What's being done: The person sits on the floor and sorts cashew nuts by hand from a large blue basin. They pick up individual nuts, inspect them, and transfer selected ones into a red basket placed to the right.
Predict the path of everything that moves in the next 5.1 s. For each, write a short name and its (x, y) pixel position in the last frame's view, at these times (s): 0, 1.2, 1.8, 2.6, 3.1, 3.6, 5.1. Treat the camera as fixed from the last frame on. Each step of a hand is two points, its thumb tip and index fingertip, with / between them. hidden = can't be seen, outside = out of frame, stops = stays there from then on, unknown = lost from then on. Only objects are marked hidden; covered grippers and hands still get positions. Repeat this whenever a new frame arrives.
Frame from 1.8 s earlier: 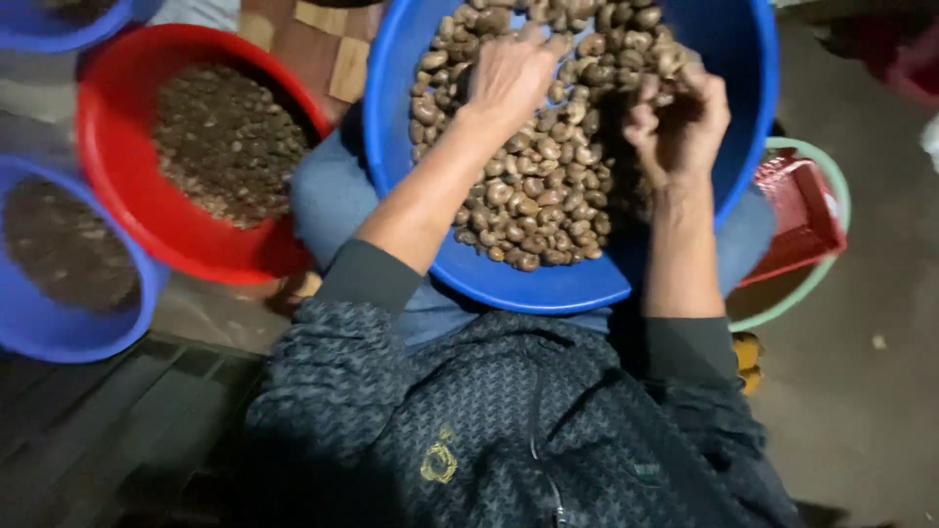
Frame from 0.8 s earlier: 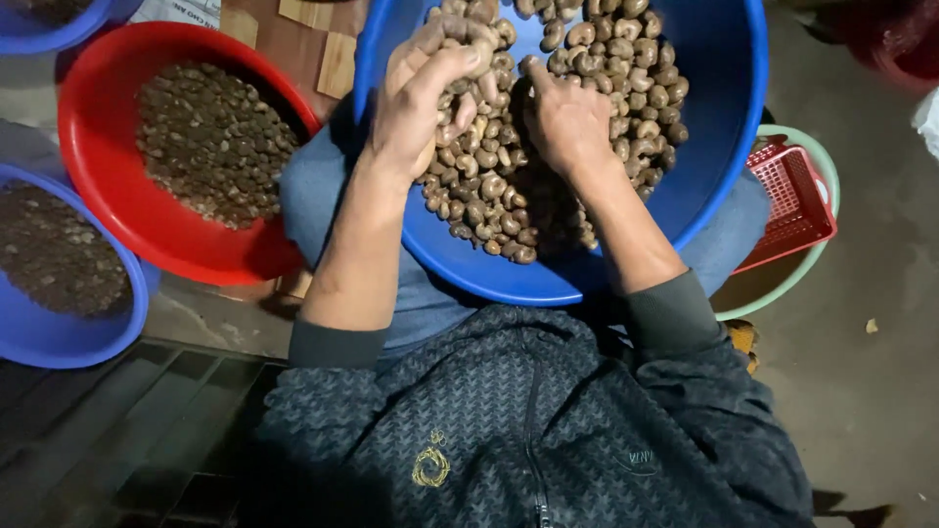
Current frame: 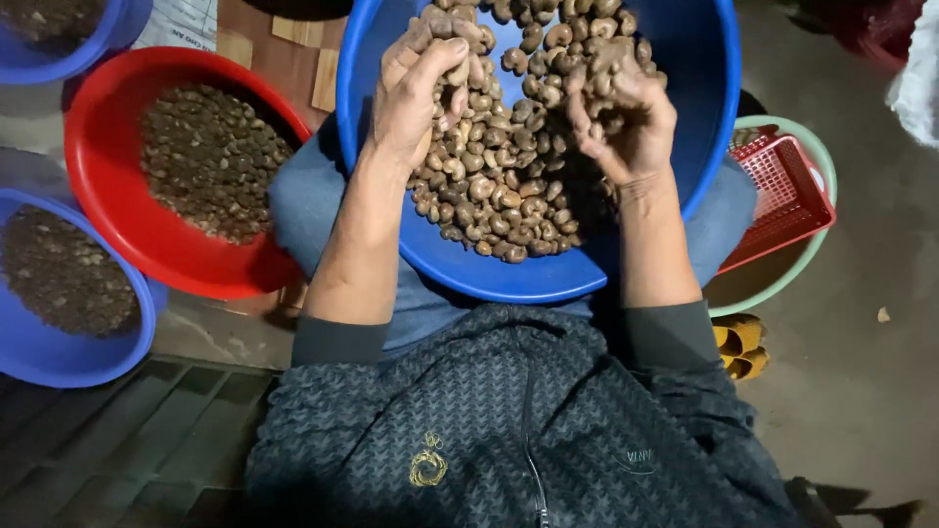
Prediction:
handful of cashew nuts: (609, 91) hidden (603, 53) (618, 91) (625, 111) (523, 186) (749, 254)
left hand: (458, 46)/(475, 32) (481, 54)/(485, 57) (485, 54)/(489, 54) (487, 65)/(492, 67) (499, 75)/(500, 78) (501, 78)/(503, 71) (537, 219)/(536, 208)
right hand: (619, 73)/(600, 62) (574, 17)/outside (618, 20)/(595, 23) (489, 82)/(505, 46) (601, 96)/(614, 86) (533, 136)/(512, 147) (808, 242)/(774, 227)

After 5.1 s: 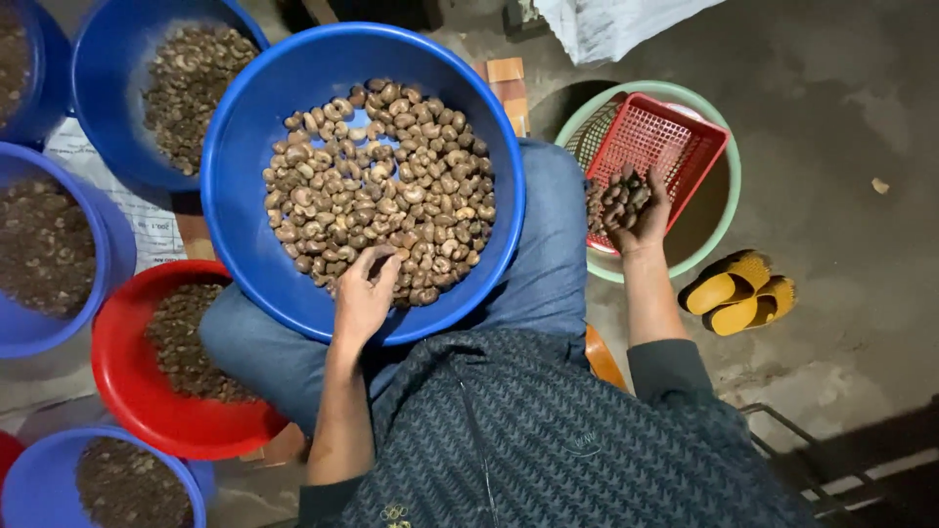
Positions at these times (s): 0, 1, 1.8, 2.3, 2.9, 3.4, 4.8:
left hand: (392, 260)/(394, 253) (425, 200)/(402, 165) (334, 240)/(313, 209) (329, 229)/(312, 198) (314, 233)/(314, 206) (320, 224)/(314, 206) (327, 207)/(343, 204)
right hand: (658, 166)/(628, 168) (547, 178)/(579, 151) (397, 190)/(393, 142) (353, 214)/(367, 163) (379, 176)/(376, 130) (373, 163)/(354, 139) (362, 202)/(362, 185)

